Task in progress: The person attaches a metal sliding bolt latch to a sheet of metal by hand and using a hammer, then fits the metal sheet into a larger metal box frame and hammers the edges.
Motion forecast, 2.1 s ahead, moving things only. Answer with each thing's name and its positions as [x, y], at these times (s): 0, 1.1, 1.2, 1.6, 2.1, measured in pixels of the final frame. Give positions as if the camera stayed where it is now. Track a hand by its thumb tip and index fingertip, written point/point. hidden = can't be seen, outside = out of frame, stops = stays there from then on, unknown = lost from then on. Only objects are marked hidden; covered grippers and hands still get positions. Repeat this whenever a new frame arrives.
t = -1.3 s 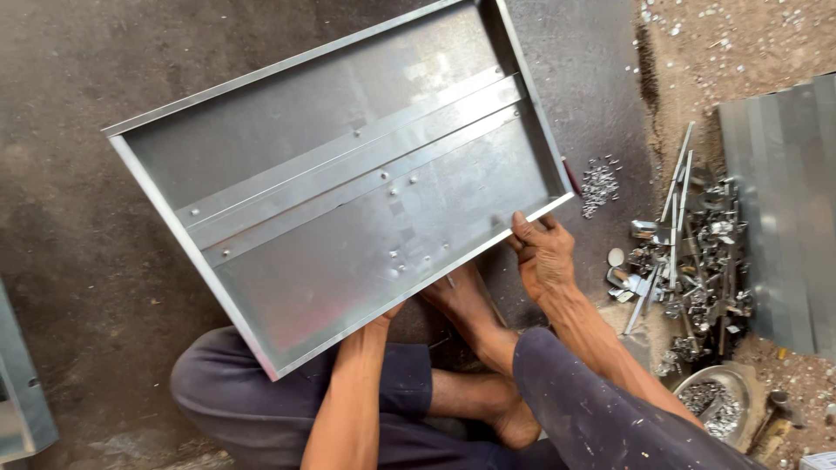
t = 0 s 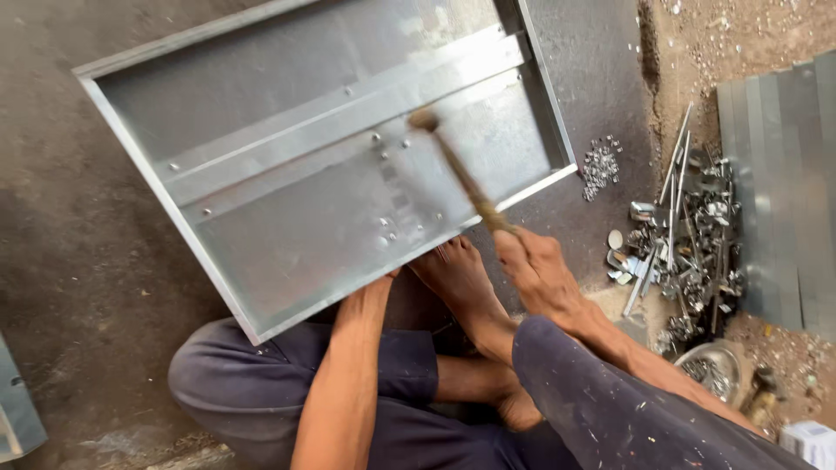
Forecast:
shallow rectangular sheet-metal tray: [333, 157] [342, 158] [363, 161] [393, 153] [383, 131]
wooden-handled hammer: [462, 176] [535, 141] [549, 123] [559, 128] [547, 116]
left hand: [361, 200]/[378, 189] [375, 203]/[390, 194] [392, 209]/[407, 202] [424, 213]/[437, 208] [415, 233]/[432, 217]
right hand: [511, 241]/[509, 263] [531, 227]/[550, 228] [533, 223]/[556, 208] [541, 218]/[565, 206] [533, 211]/[555, 195]

